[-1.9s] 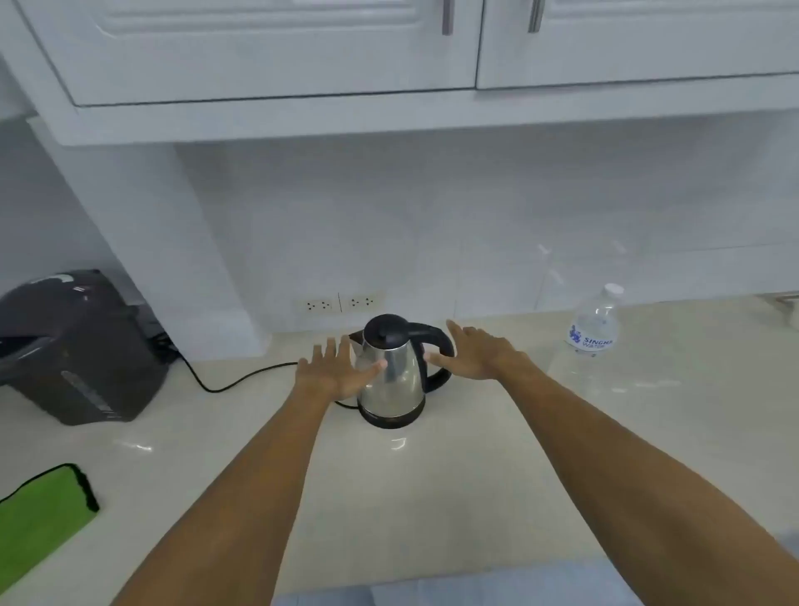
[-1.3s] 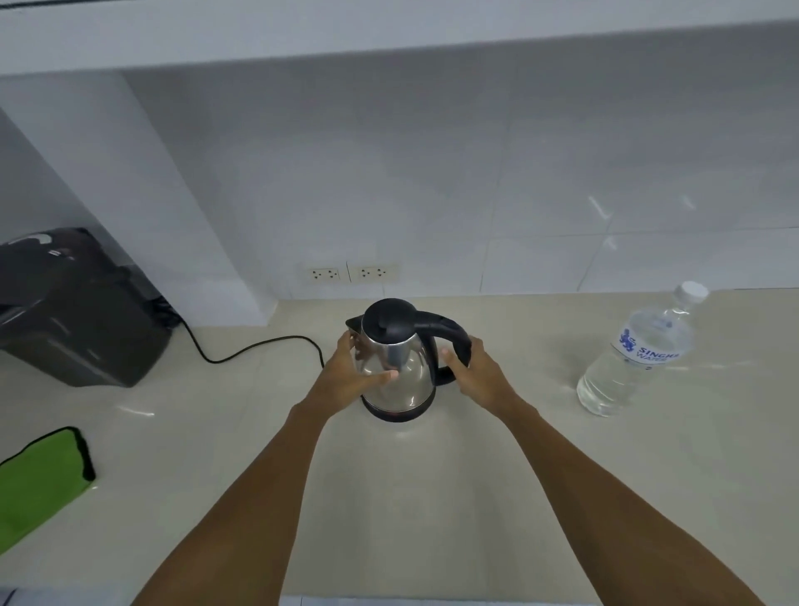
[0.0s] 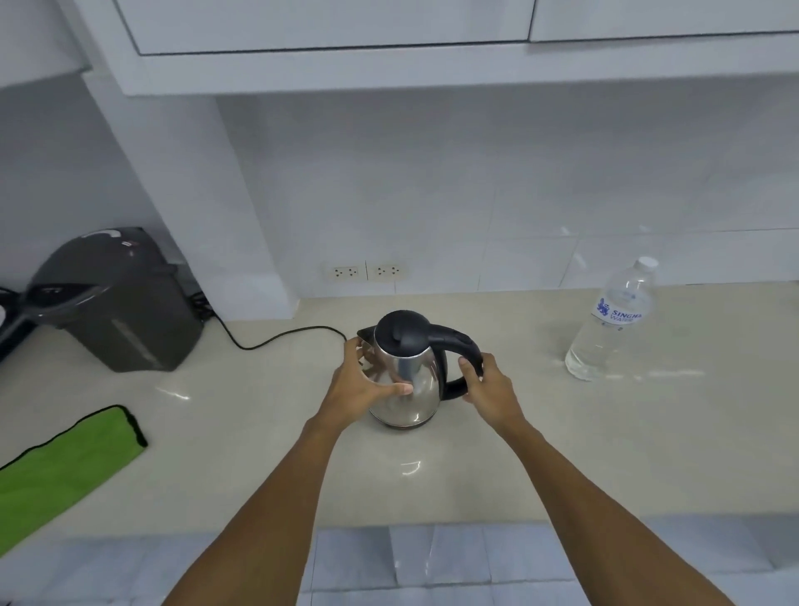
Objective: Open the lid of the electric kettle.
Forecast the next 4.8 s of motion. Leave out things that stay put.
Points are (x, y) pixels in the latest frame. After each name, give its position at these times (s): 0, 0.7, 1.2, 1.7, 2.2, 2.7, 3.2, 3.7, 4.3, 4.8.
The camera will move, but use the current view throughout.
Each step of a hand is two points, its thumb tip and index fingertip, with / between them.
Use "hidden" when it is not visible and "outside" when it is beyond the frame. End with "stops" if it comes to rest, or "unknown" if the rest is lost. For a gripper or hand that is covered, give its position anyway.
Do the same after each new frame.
steel electric kettle with black lid and handle: (403, 372) (410, 426) stops
left hand: (412, 390)/(373, 340) (420, 449)/(378, 397) (422, 450)/(377, 397) (421, 449)/(378, 397) (421, 449)/(381, 400) (420, 450)/(383, 398) (418, 449)/(382, 398) (419, 450)/(380, 401) (418, 450)/(379, 398) (414, 452)/(382, 408)
right hand: (462, 358)/(466, 363) (467, 409)/(472, 407) (424, 362)/(443, 346) (401, 381)/(415, 363) (400, 376)/(415, 360) (417, 365)/(418, 356) (456, 363)/(448, 354) (483, 383)/(471, 372) (485, 386)/(478, 372) (486, 387)/(477, 376)

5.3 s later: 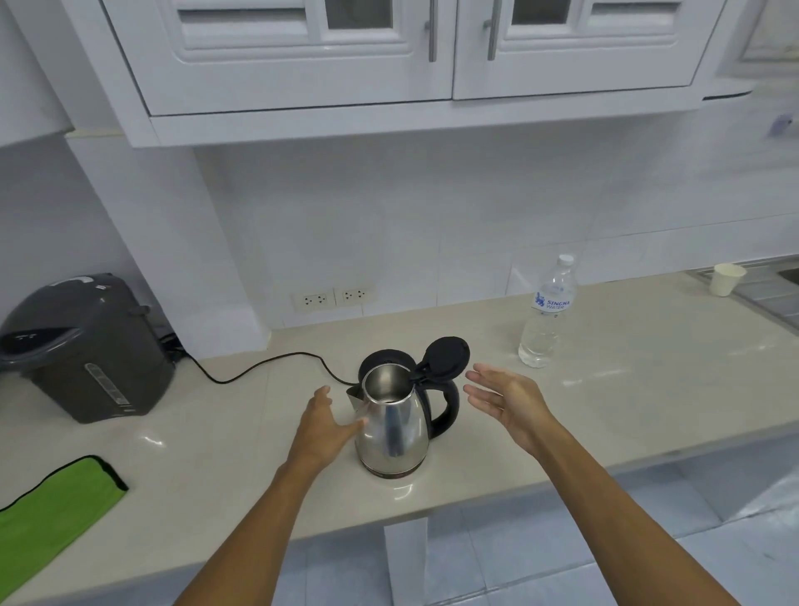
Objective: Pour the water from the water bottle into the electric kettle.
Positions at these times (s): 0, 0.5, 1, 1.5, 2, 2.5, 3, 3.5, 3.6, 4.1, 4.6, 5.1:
clear plastic water bottle: (547, 314) (547, 314) (547, 314) (547, 314) (551, 308) (552, 308) (551, 318) (576, 338) (572, 353) (469, 419) (340, 467) (287, 485)
white bottle cap: (566, 260) (566, 260) (566, 260) (566, 260) (566, 259) (566, 258) (565, 267) (540, 281) (533, 284) (489, 306) (449, 296) (444, 320)
left hand: (367, 422)/(327, 388) (429, 374)/(389, 333) (504, 344)/(458, 303) (576, 318)/(529, 285) (582, 311)/(532, 290) (572, 316)/(545, 307) (575, 325)/(549, 310) (609, 334)/(576, 311) (607, 347)/(575, 318) (503, 415)/(484, 378) (384, 448)/(375, 413) (344, 464)/(342, 439)
right hand: (481, 374)/(474, 371) (523, 366)/(522, 350) (553, 339)/(550, 318) (592, 290)/(588, 274) (564, 267)/(569, 257) (560, 260)/(577, 260) (560, 264)/(569, 265) (572, 239)/(606, 246) (567, 248)/(603, 252) (471, 301)/(477, 312) (436, 303)/(426, 304) (432, 326)/(422, 329)

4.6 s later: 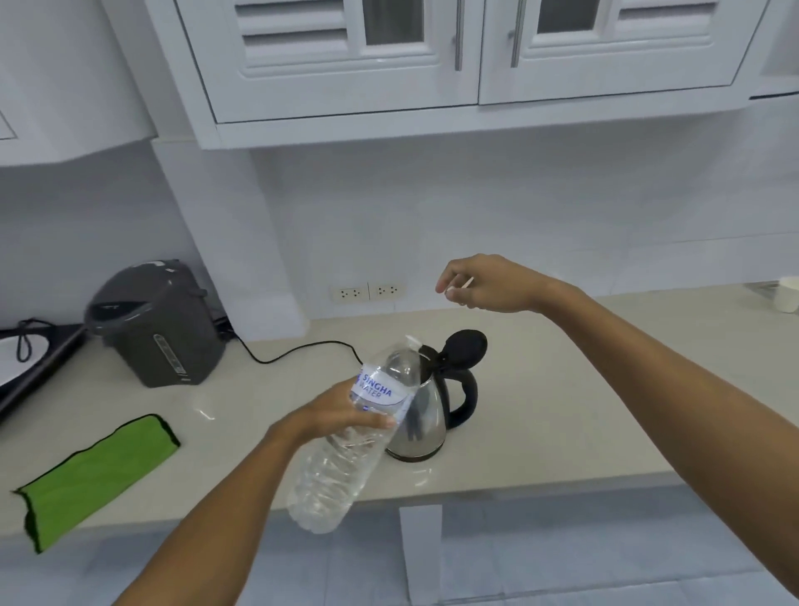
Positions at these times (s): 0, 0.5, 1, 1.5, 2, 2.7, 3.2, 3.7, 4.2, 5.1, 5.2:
clear plastic water bottle: (357, 437) (310, 448) (312, 440) (311, 437) (310, 435) (307, 434) (308, 433) (334, 426) (365, 428) (366, 444) (364, 446)
white bottle cap: (463, 285) (459, 308) (453, 318) (455, 325) (452, 328) (446, 331) (451, 335) (449, 330) (409, 326) (411, 346) (413, 347)
left hand: (395, 422)/(392, 392) (359, 432)/(360, 412) (359, 426)/(358, 411) (355, 424)/(352, 412) (356, 424)/(352, 409) (353, 423)/(349, 409) (355, 424)/(349, 407) (376, 413)/(372, 396) (397, 422)/(395, 383) (398, 437)/(398, 398) (398, 439)/(398, 398)
right hand: (451, 291)/(441, 292) (447, 313)/(437, 315) (443, 322)/(432, 326) (445, 329)/(434, 331) (443, 330)/(433, 332) (439, 332)/(429, 335) (443, 340)/(435, 341) (439, 342)/(438, 341) (418, 334)/(406, 321) (406, 347)/(415, 345) (401, 339)/(426, 348)

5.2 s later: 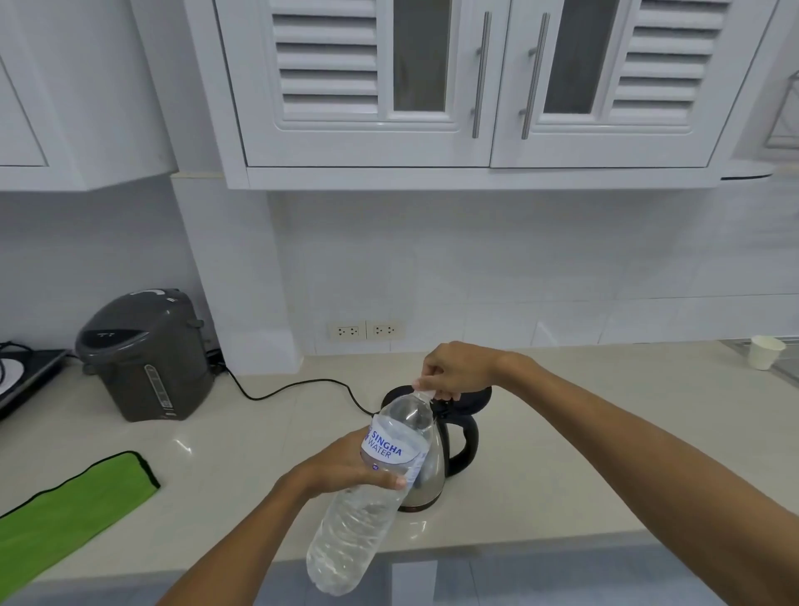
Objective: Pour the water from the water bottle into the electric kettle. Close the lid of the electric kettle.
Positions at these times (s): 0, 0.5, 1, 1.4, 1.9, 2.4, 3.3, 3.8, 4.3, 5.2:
clear plastic water bottle: (372, 492) (416, 492) (536, 485) (588, 427) (588, 378) (580, 344) stops
white bottle cap: (424, 390) (446, 392) (564, 397) (615, 354) (606, 329) (596, 299) stops
left hand: (408, 486)/(405, 442) (453, 488)/(431, 449) (576, 484)/(539, 455) (624, 425)/(586, 403) (616, 377)/(584, 364) (601, 342)/(571, 333) (597, 353)/(568, 339) (593, 385)/(554, 358) (583, 483)/(535, 432) (423, 453)/(389, 401)
right hand: (414, 382)/(436, 391) (430, 397)/(448, 404) (547, 405)/(571, 416) (601, 362)/(625, 372) (599, 337)/(605, 337) (590, 305)/(595, 303) (595, 306)/(597, 304) (594, 355)/(614, 333) (577, 432)/(592, 390) (466, 403)/(481, 360)

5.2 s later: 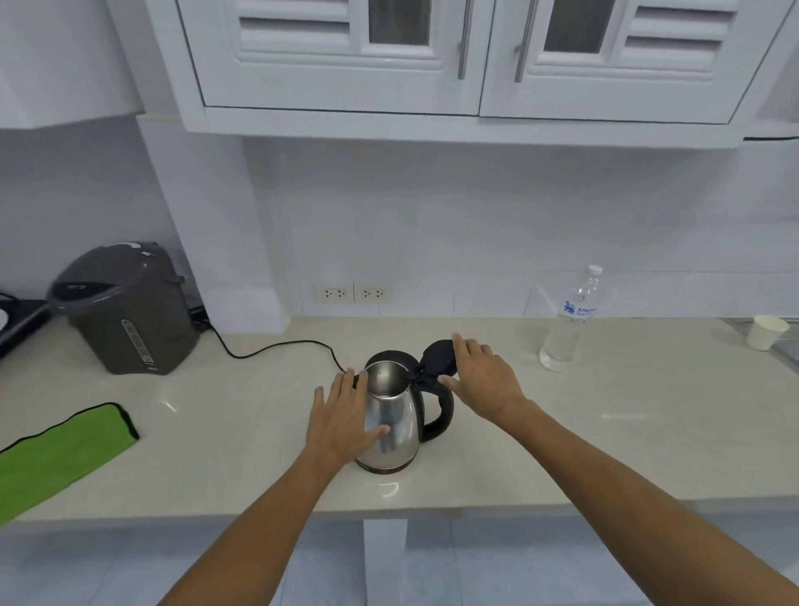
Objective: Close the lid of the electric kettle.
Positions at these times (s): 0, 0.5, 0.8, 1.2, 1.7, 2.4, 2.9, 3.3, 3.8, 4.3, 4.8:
steel electric kettle with black lid and handle: (388, 419) (387, 421) (388, 423) (387, 425) (388, 427) (388, 423) (388, 422) (387, 422) (389, 407) (393, 349) (392, 358)
left hand: (392, 421)/(362, 368) (393, 414)/(363, 370) (392, 413)/(362, 371) (389, 413)/(359, 368) (389, 414)/(358, 367) (388, 413)/(360, 368) (387, 418)/(364, 370) (388, 421)/(358, 373) (391, 401)/(367, 369) (397, 336)/(375, 312) (396, 337)/(377, 314)
right hand: (438, 374)/(459, 330) (392, 364)/(397, 325) (367, 378)/(369, 347) (365, 389)/(373, 353) (364, 394)/(380, 356) (377, 395)/(394, 346) (431, 405)/(454, 373) (439, 397)/(443, 387) (440, 377)/(445, 371) (441, 315)/(444, 311) (437, 320)/(441, 317)

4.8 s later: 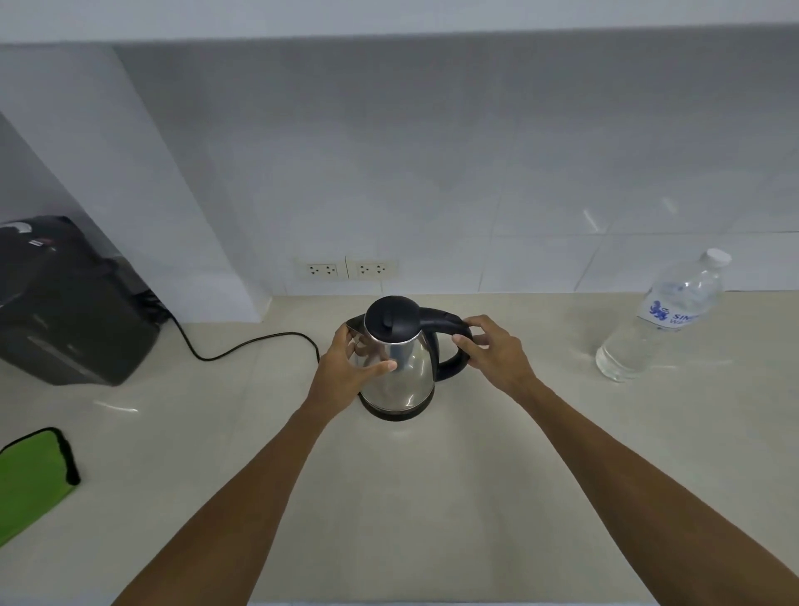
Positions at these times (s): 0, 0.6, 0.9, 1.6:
right hand: (455, 337)/(460, 328) (460, 316)/(457, 329) stops

